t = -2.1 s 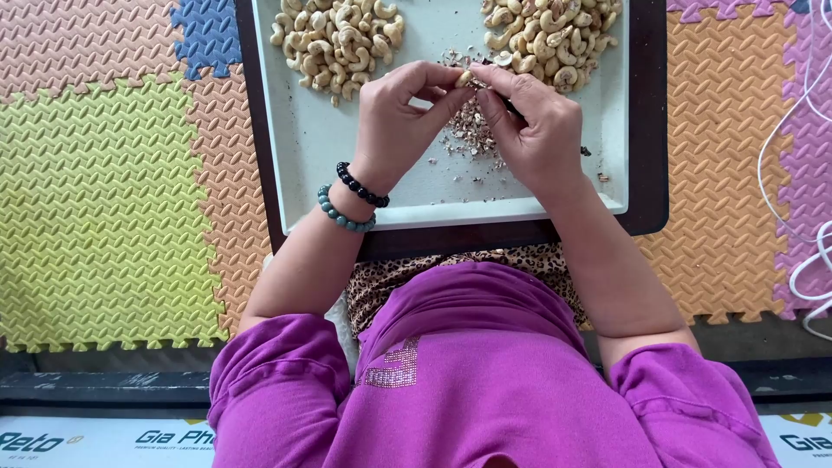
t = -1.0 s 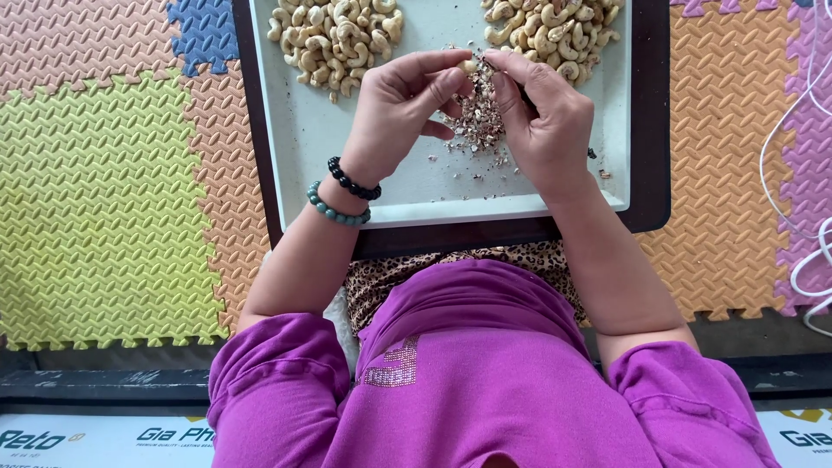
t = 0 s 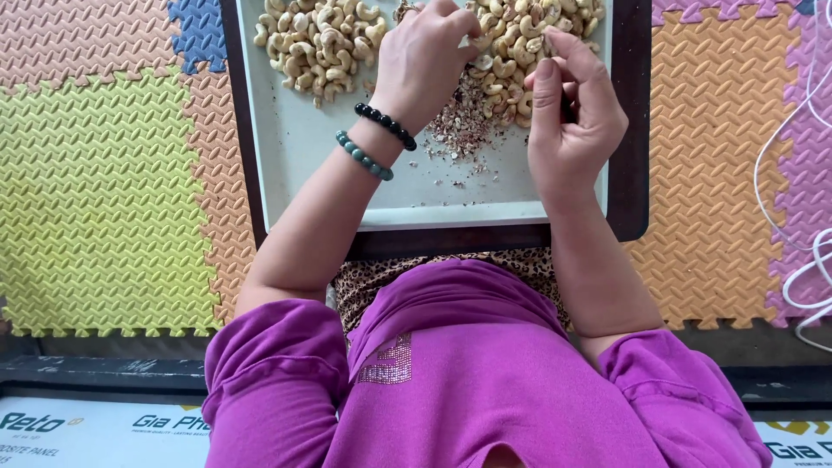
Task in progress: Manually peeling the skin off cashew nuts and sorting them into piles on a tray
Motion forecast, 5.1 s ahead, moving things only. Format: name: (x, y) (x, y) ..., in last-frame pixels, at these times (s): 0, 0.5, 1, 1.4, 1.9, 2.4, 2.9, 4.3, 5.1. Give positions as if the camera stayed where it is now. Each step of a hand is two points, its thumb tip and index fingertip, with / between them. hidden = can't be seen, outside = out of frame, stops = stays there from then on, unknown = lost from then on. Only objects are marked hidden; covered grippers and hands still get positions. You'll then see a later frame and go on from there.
small dark peeling knife: (566, 101) (527, 104) (522, 107) (534, 108) (525, 108) stops
cashew nut: hidden (467, 54) (469, 63) (477, 70) (476, 78) (475, 82) (473, 85) (468, 82) (468, 79)
left hand: (477, 45)/(470, 35) (456, 72)/(467, 36) (464, 82)/(467, 55) (459, 76)/(475, 52) (474, 96)/(476, 62) (476, 103)/(479, 69) (475, 104)/(479, 73) (459, 85)/(471, 67) (464, 100)/(468, 54)
right hand: (537, 65)/(551, 37) (493, 83)/(492, 54) (489, 82)/(485, 61) (496, 87)/(499, 61) (490, 89)/(486, 66) (486, 94)/(484, 71) (483, 97)/(483, 74) (482, 93)/(479, 68) (492, 90)/(487, 65)

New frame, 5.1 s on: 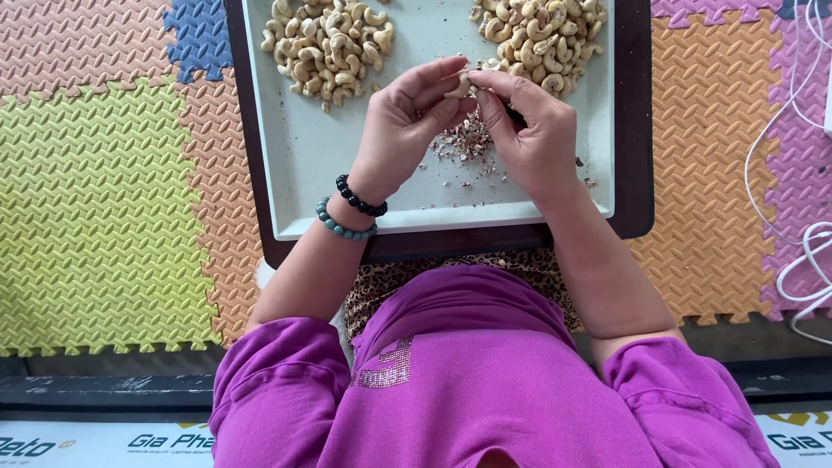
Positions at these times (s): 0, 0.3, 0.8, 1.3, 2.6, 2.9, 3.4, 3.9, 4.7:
small dark peeling knife: (515, 117) (517, 118) (519, 117) (510, 117) (523, 127) (528, 105) (519, 113) stops
cashew nut: hidden hidden hidden hidden hidden (456, 20) (467, 68) (466, 77) (465, 69)
left hand: (455, 107)/(458, 63) (450, 101)/(454, 59) (455, 105)/(456, 66) (455, 101)/(451, 80) (448, 17)/(445, 14) (462, 26)/(461, 21) (460, 81)/(466, 52) (463, 87)/(475, 66) (454, 77)/(465, 51)
right hand: (482, 98)/(476, 74) (480, 99)/(477, 72) (481, 92)/(480, 72) (472, 100)/(471, 77) (473, 104)/(465, 87) (494, 78)/(498, 52) (479, 98)/(475, 71) (476, 104)/(474, 78) (477, 96)/(480, 64)

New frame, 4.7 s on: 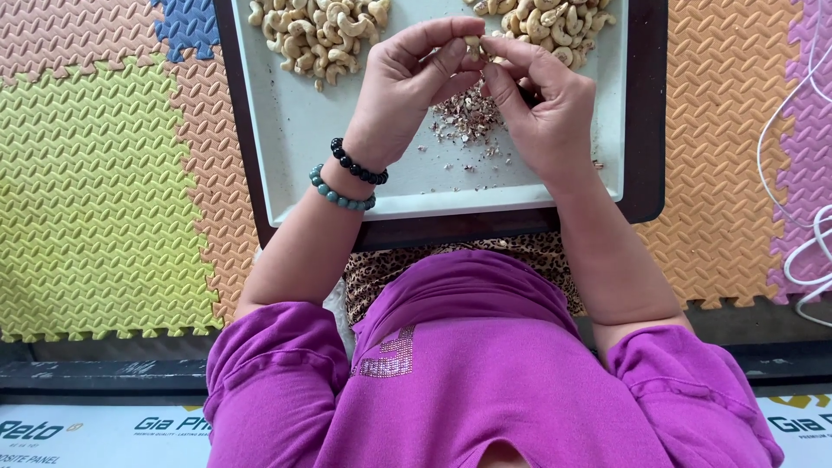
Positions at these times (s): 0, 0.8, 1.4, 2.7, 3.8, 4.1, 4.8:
small dark peeling knife: (526, 91) (524, 96) (530, 102) (532, 100) (518, 105) (517, 111) (528, 93)
cashew nut: (472, 45) (470, 57) (472, 71) (466, 62) (469, 82) (468, 81) (477, 53)
left hand: (460, 55)/(472, 26) (460, 56)/(472, 32) (464, 62)/(477, 48) (458, 56)/(472, 42) (465, 73)/(481, 73) (462, 75)/(480, 72) (462, 63)/(477, 46)
right hand: (485, 75)/(489, 40) (481, 78)/(486, 46) (484, 79)/(482, 61) (493, 73)/(495, 46) (481, 80)/(476, 62) (481, 90)/(474, 64) (490, 70)/(491, 39)

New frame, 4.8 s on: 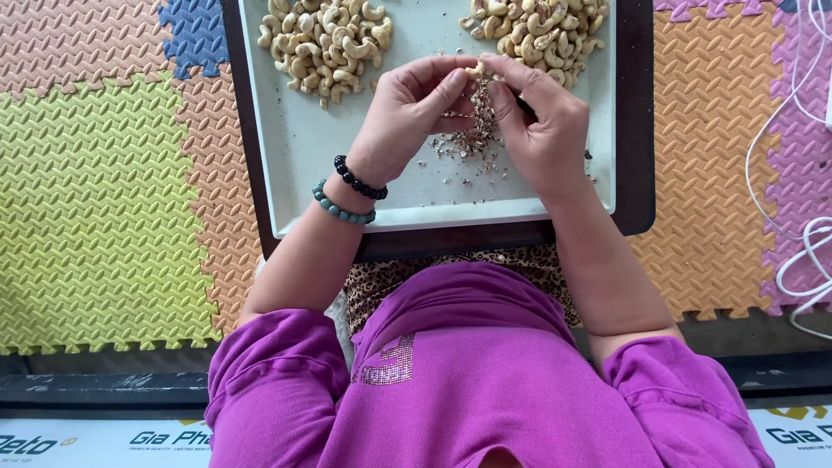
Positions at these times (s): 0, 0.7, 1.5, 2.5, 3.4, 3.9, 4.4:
small dark peeling knife: (525, 109) (531, 107) (534, 110) (549, 103) (531, 106) (534, 106) (530, 112)
cashew nut: hidden hidden hidden (475, 34) (485, 60) (484, 62) (481, 68)
left hand: (461, 80)/(476, 64) (466, 83)/(473, 77) (467, 85)/(462, 62) (470, 47)/(472, 17) (467, 69)/(471, 51) (471, 82)/(472, 65) (477, 89)/(476, 56)
right hand: (489, 87)/(489, 58) (498, 81)/(498, 58) (498, 87)/(501, 55) (513, 69)/(522, 42) (489, 85)/(497, 53) (493, 85)/(495, 55) (488, 97)/(495, 61)

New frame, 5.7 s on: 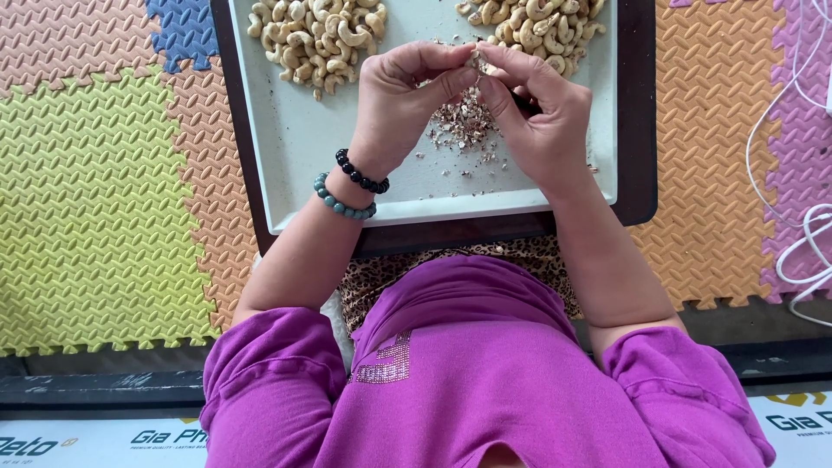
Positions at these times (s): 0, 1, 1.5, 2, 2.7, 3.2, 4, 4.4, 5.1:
small dark peeling knife: (525, 104) (529, 97) (527, 100) (524, 97) (524, 95) (529, 96) (524, 95) (542, 91) (562, 84)
left hand: (470, 79)/(466, 56) (462, 64)/(474, 45) (472, 73)/(474, 42) (473, 77)/(473, 51) (468, 70)/(475, 53) (473, 78)/(477, 61) (466, 70)/(474, 49) (471, 71)/(480, 41) (471, 53)/(491, 23)
right hand: (477, 89)/(487, 50) (485, 75)/(490, 42) (485, 82)/(488, 48) (481, 75)/(484, 56) (484, 74)/(489, 45) (486, 72)/(490, 53) (485, 69)/(488, 53) (502, 63)/(499, 40) (529, 52)/(533, 27)

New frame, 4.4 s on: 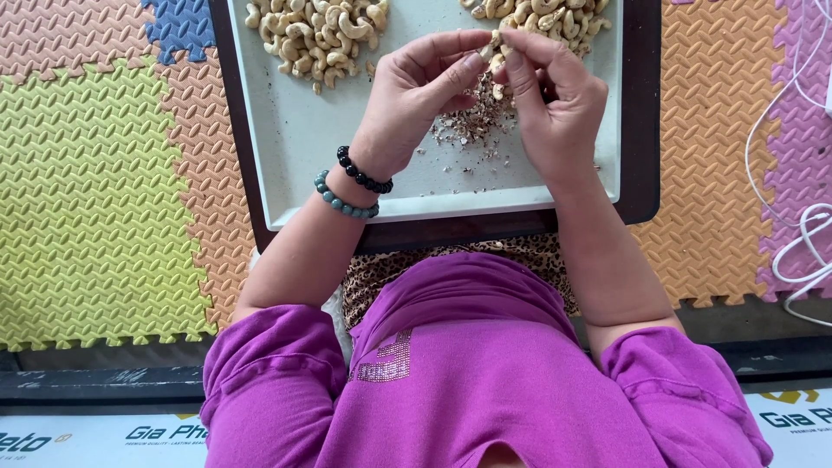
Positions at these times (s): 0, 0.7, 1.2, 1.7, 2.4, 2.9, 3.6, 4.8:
small dark peeling knife: (546, 88) (566, 80) (544, 92) (528, 87) stops
cashew nut: hidden hidden (467, 28) (482, 45) (480, 53) (479, 55) (481, 61) (477, 51)
left hand: (474, 67)/(484, 37) (474, 49)/(494, 19) (468, 42)/(471, 10) (472, 67)/(479, 26) (466, 64)/(478, 41) (467, 65)/(477, 41) (467, 68)/(479, 44) (475, 73)/(477, 38)
right hand: (506, 59)/(503, 36) (534, 48)/(538, 22) (505, 63)/(506, 39) (489, 69)/(495, 38) (487, 70)/(489, 55) (484, 76)/(488, 46) (494, 65)/(492, 48) (488, 71)/(491, 39)

